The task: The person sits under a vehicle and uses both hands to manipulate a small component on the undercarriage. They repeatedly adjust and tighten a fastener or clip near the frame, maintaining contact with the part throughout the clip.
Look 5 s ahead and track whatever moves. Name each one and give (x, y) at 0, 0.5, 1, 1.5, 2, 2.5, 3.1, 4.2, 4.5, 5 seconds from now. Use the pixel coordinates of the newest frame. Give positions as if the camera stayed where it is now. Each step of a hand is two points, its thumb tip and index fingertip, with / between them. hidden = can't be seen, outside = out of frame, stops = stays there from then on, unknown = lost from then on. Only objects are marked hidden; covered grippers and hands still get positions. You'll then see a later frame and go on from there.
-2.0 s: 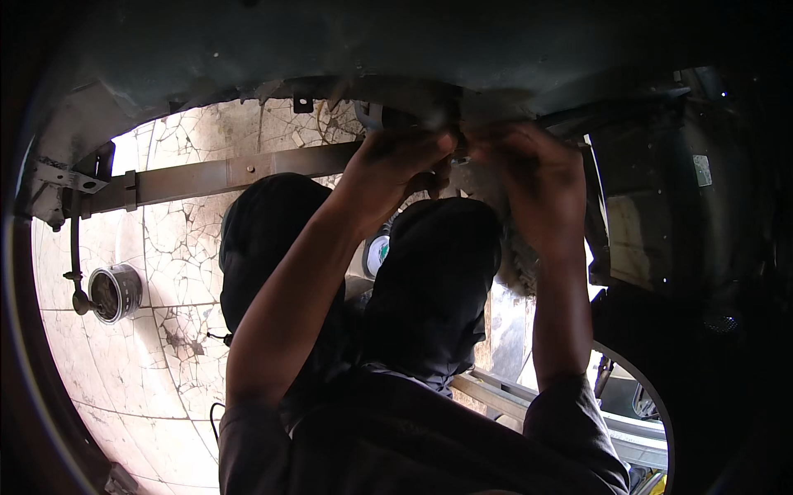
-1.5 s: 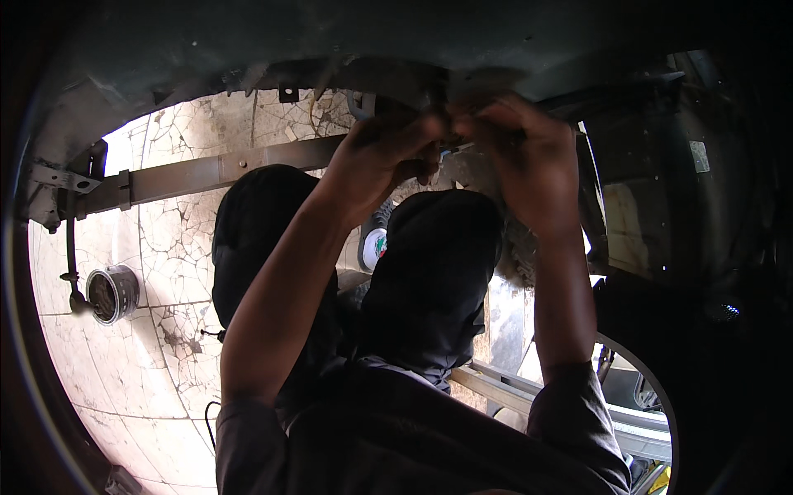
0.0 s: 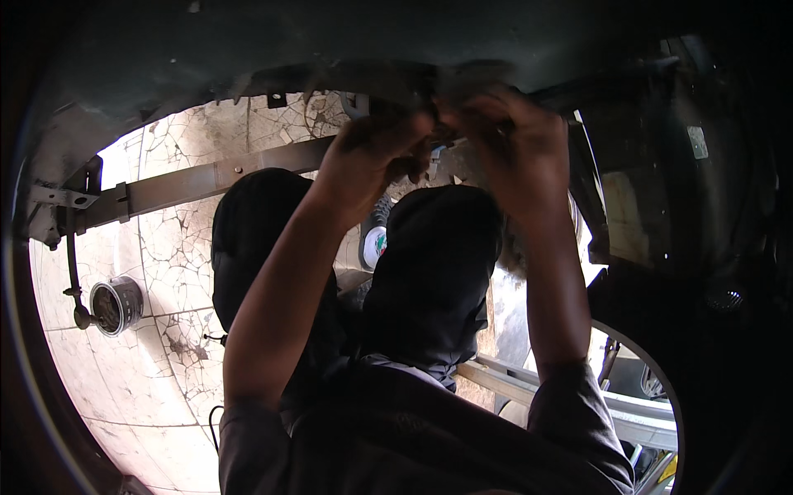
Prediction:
reddish-brown sandpaper strip: (471, 109) (472, 117) (478, 122) (472, 123) (472, 125) (465, 137) (449, 140) (477, 147) (474, 122) (470, 129)
left hand: (421, 115)/(430, 135) (421, 117)/(430, 137) (425, 120)/(433, 139) (424, 122)/(434, 136) (420, 121)/(436, 128) (412, 116)/(431, 127) (401, 130)/(413, 126) (404, 115)/(420, 121) (403, 115)/(425, 125) (408, 115)/(420, 131)
right hand: (455, 118)/(452, 104) (460, 128)/(459, 117) (460, 129)/(458, 119) (465, 130)/(457, 115) (462, 128)/(460, 116) (460, 149)/(460, 142) (421, 160)/(425, 150) (459, 161)/(462, 142) (452, 137)/(457, 118) (439, 134)/(446, 121)

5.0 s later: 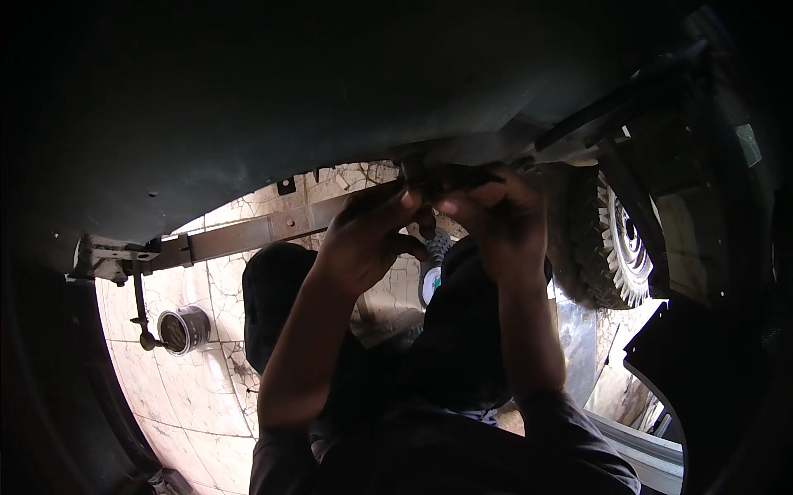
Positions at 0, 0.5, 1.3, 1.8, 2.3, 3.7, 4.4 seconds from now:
reddish-brown sandpaper strip: (477, 188) (473, 182) (472, 187) (473, 183) (470, 174) (470, 165) (474, 185)
right hand: (441, 200)/(448, 184) (440, 198)/(447, 180) (441, 207)/(448, 188) (440, 195)/(450, 175) (440, 191)/(449, 170) (439, 186)/(449, 166) (441, 201)/(448, 179)

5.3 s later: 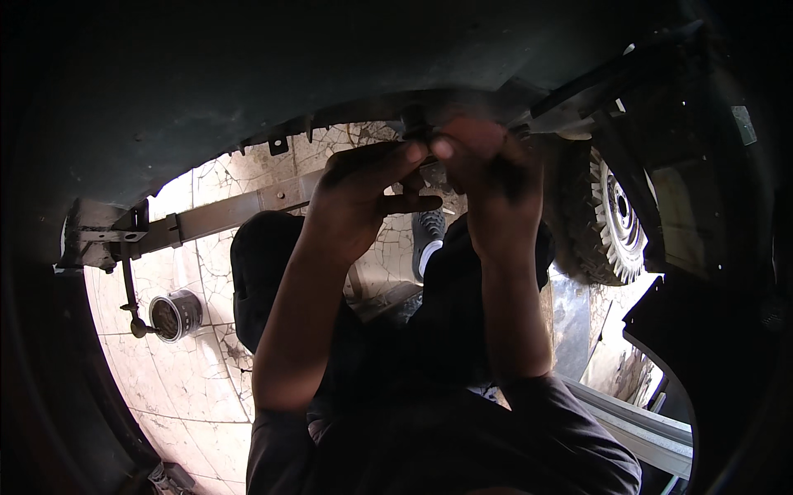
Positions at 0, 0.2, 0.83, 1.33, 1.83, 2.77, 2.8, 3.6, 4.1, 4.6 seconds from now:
reddish-brown sandpaper strip: (471, 135) (464, 118) (475, 141) (473, 140) (468, 127) (472, 128) (469, 122) (463, 119) (461, 117) (466, 129)
right hand: (435, 150)/(445, 129) (433, 135)/(441, 116) (439, 144)/(447, 129) (438, 147)/(447, 131) (436, 143)/(445, 126) (438, 145)/(446, 125) (437, 139)/(443, 119) (430, 138)/(438, 113) (433, 135)/(439, 115) (435, 146)/(442, 123)

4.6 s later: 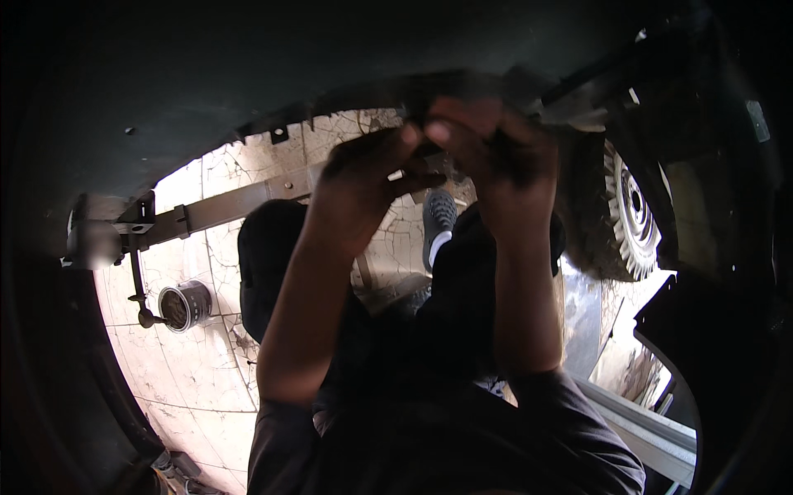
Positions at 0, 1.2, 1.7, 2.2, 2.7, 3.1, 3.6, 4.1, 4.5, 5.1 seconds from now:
reddish-brown sandpaper strip: (467, 115) (489, 157) (467, 161) (470, 173) (501, 163) (499, 147) (482, 129) (478, 123) (478, 110) (476, 116)
left hand: (400, 136)/(421, 139) (390, 162)/(412, 156) (421, 192)/(419, 166) (412, 176)/(417, 158) (388, 141)/(439, 141) (388, 122)/(436, 132) (399, 130)/(428, 130) (413, 132)/(435, 134) (414, 129)/(438, 132) (415, 125)/(443, 134)
right hand: (434, 133)/(442, 109) (470, 163)/(471, 151) (457, 171)/(452, 150) (450, 192)/(446, 175) (476, 175)/(468, 160) (466, 152)/(473, 134) (442, 137)/(449, 115) (441, 142)/(448, 129) (444, 138)/(450, 119) (447, 135)/(452, 122)

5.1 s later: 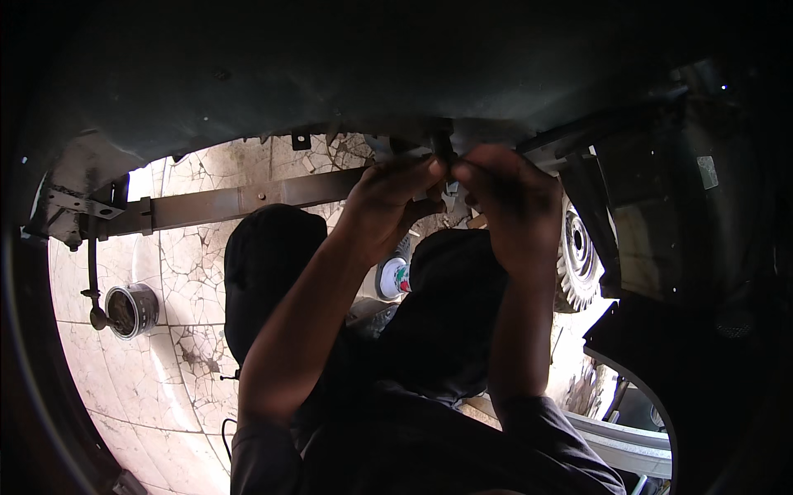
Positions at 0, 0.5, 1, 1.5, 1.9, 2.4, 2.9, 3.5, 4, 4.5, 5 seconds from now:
reddish-brown sandpaper strip: (486, 158) (489, 159) (485, 162) (484, 163) (484, 156) (487, 157) (506, 172) (471, 189) (459, 201) (441, 198) (428, 208)
left hand: (431, 156)/(447, 167) (435, 158)/(447, 171) (431, 158)/(445, 166) (431, 162)/(446, 167) (425, 155)/(441, 160) (422, 155)/(441, 156) (427, 155)/(445, 165) (437, 199)/(432, 180) (432, 219)/(427, 184) (427, 226)/(417, 190) (403, 224)/(408, 198)
right hand: (464, 170)/(467, 160) (463, 169)/(467, 157) (459, 177)/(465, 163) (463, 173)/(467, 159) (460, 170)/(467, 153) (460, 169)/(465, 152) (488, 175)/(481, 166) (463, 189)/(442, 185) (465, 199)/(443, 184) (445, 216)/(467, 175) (431, 234)/(453, 191)

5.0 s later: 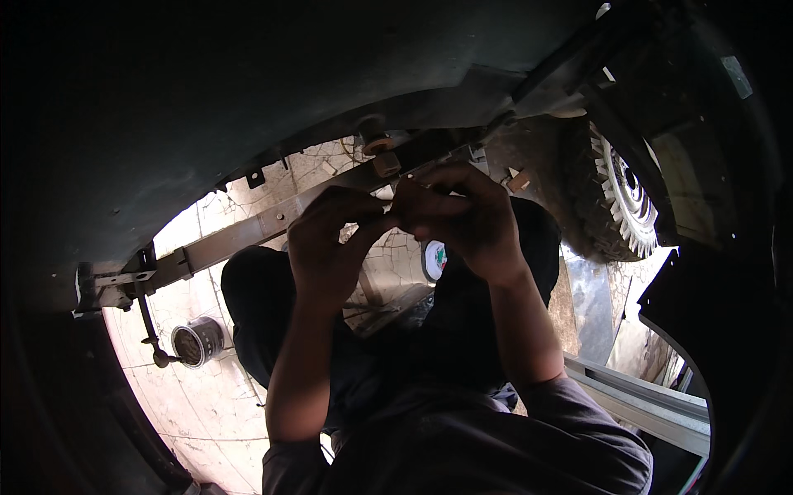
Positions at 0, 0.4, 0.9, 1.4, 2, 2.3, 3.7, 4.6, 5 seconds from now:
reddish-brown sandpaper strip: (404, 200) (411, 220) (408, 223) (389, 217) (416, 217) (424, 148) (428, 136) (421, 125) (419, 143)
left hand: (384, 224)/(381, 195) (405, 244)/(403, 213) (397, 234)/(408, 242) (389, 223)/(394, 227) (375, 209)/(389, 211) (354, 157)/(402, 150) (381, 154)/(414, 154) (386, 155)/(413, 159) (387, 153)/(418, 160)
right hand: (413, 228)/(425, 174) (418, 238)/(430, 181) (413, 247)/(421, 221) (418, 292)/(402, 219) (427, 231)/(420, 205) (435, 171)/(437, 143) (420, 158)/(415, 139) (411, 148)/(409, 139) (415, 157)/(417, 155)

